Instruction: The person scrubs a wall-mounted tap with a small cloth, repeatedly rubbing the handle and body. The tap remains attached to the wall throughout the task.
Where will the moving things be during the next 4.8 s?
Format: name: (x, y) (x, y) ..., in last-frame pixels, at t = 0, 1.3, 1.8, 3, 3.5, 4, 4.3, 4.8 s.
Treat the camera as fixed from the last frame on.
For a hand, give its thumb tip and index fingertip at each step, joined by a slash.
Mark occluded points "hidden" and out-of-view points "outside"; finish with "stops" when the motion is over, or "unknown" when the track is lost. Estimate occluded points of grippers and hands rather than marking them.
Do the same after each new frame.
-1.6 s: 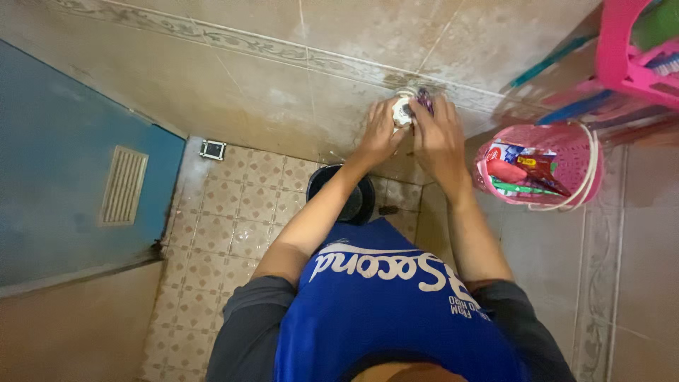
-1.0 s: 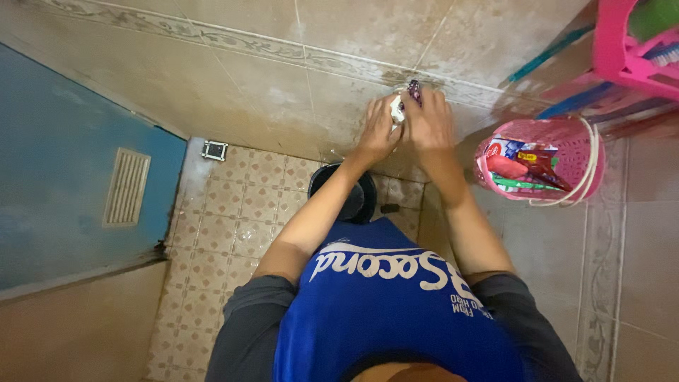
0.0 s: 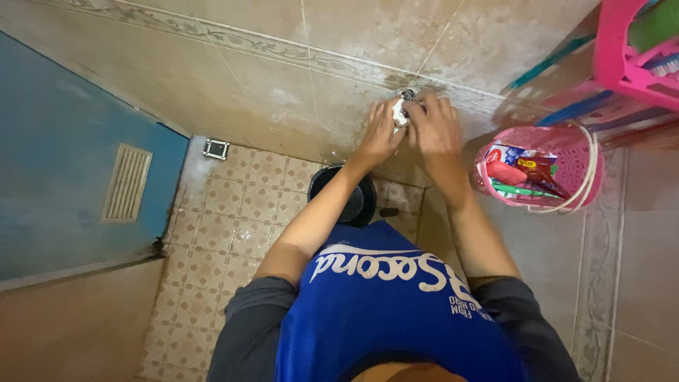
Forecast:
small purple patterned cloth: (410, 99) (397, 107) (399, 105) (414, 116) (411, 112) (405, 111) (405, 113) (402, 116)
right hand: (411, 122)/(406, 104) (400, 115)/(398, 100) (404, 115)/(399, 96) (419, 134)/(415, 116) (416, 122)/(414, 109) (411, 116)/(408, 105) (409, 132)/(403, 118) (407, 130)/(401, 116)

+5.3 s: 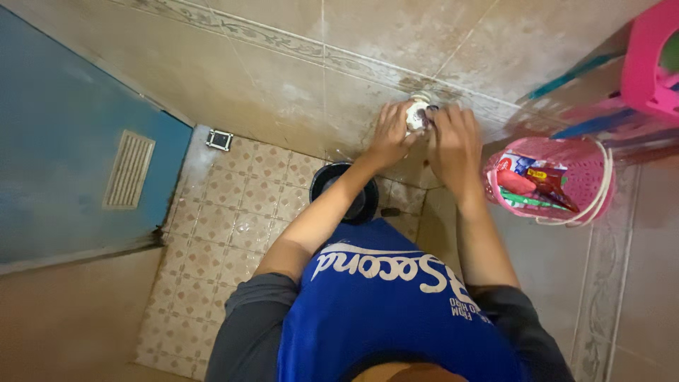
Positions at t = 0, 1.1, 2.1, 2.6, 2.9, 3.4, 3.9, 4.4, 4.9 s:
small purple patterned cloth: (425, 117) (416, 100) (422, 100) (430, 116) (424, 103) (441, 149) (428, 156) (435, 133) (435, 134)
left hand: (418, 134)/(412, 102) (406, 135)/(413, 101) (415, 133)/(414, 101) (422, 136)/(418, 106) (416, 135)/(416, 105) (410, 154)/(405, 129) (403, 164)/(399, 134) (402, 160)/(400, 131) (402, 160)/(397, 128)
right hand: (434, 128)/(428, 113) (416, 116)/(415, 102) (422, 116)/(421, 104) (435, 130)/(433, 113) (427, 112)/(423, 100) (444, 143)/(447, 129) (426, 162)/(429, 149) (431, 152)/(430, 140) (429, 150)/(427, 139)

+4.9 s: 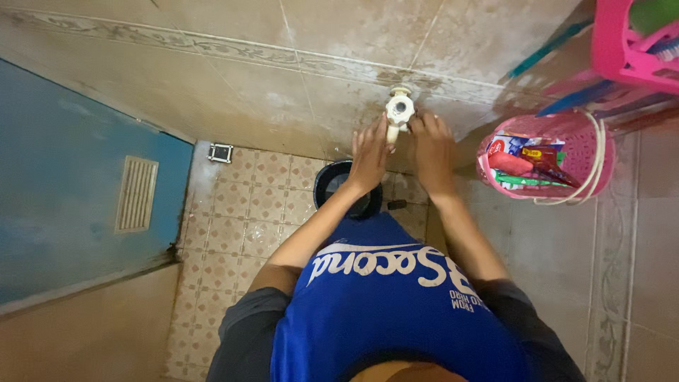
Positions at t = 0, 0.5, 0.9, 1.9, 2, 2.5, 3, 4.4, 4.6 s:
small purple patterned cloth: (419, 115) (419, 115) (430, 114) (412, 143) (420, 125) (431, 112) (422, 115) (398, 139) (387, 151)
left hand: (391, 145)/(382, 114) (399, 126)/(382, 102) (399, 125)/(384, 101) (400, 126)/(385, 102) (401, 126)/(385, 102) (402, 127)/(386, 104) (402, 129)/(388, 105) (383, 132)/(374, 102) (399, 107)/(404, 75)
right hand: (414, 132)/(411, 122) (421, 135)/(416, 119) (427, 136)/(428, 120) (412, 149)/(411, 137) (422, 139)/(422, 123) (431, 131)/(430, 115) (423, 137)/(421, 119) (399, 151)/(395, 136) (392, 161)/(385, 149)

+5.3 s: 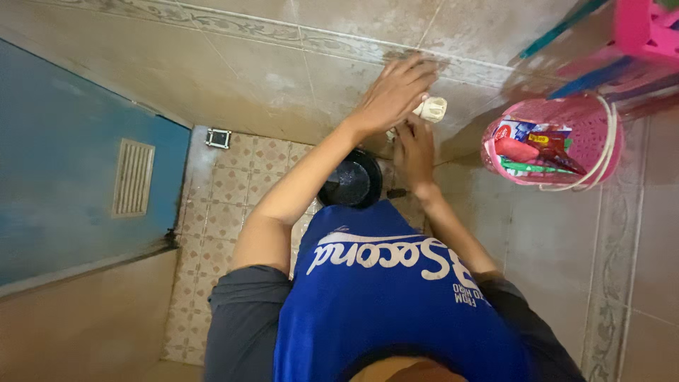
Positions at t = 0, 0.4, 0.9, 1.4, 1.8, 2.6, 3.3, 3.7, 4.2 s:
small purple patterned cloth: (400, 124) (405, 117) (388, 128) (390, 135) (402, 135) (410, 125) (422, 118) (420, 115) (416, 118)
left hand: (425, 96)/(434, 76) (426, 90)/(429, 87) (427, 89)/(425, 90) (427, 86)/(427, 86) (427, 86)/(426, 82) (412, 106)/(402, 67) (408, 110)/(404, 74) stops
right hand: (399, 137)/(394, 122) (400, 134)/(399, 119) (398, 147)/(385, 130) (396, 150)/(387, 136) (405, 142)/(402, 123) (424, 114)/(423, 95) (428, 126)/(428, 107) (427, 122)/(426, 101) (425, 123)/(424, 101)

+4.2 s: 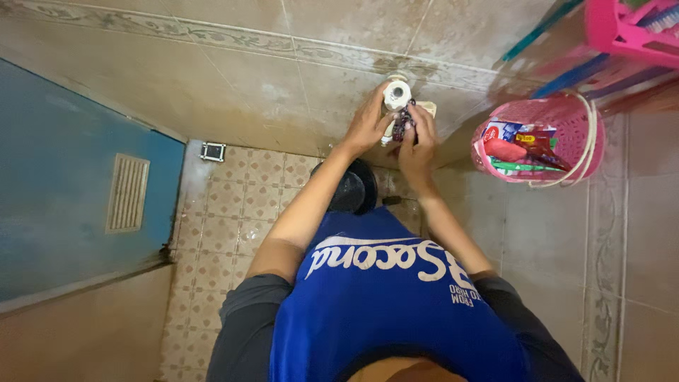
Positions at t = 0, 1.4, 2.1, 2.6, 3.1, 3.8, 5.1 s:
small purple patterned cloth: (403, 122) (397, 125) (388, 123) (386, 118) (387, 125) (400, 125) (402, 126)
right hand: (412, 126)/(410, 106) (404, 133)/(402, 115) (392, 137)/(387, 114) (389, 137)/(388, 111) (393, 136)/(385, 110) (409, 129)/(405, 110) (410, 127)/(407, 114)

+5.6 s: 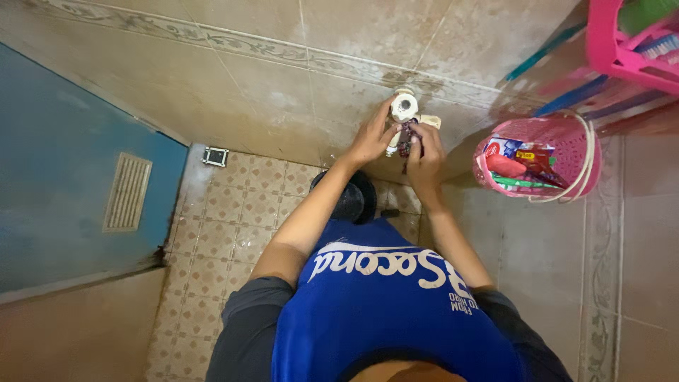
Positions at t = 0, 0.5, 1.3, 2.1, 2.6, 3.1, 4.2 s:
right hand: (416, 137)/(412, 125) (426, 132)/(425, 117) (425, 129)/(424, 113) (423, 126)/(421, 108) (415, 126)/(416, 109) (418, 131)/(416, 114) (412, 127)/(413, 102)

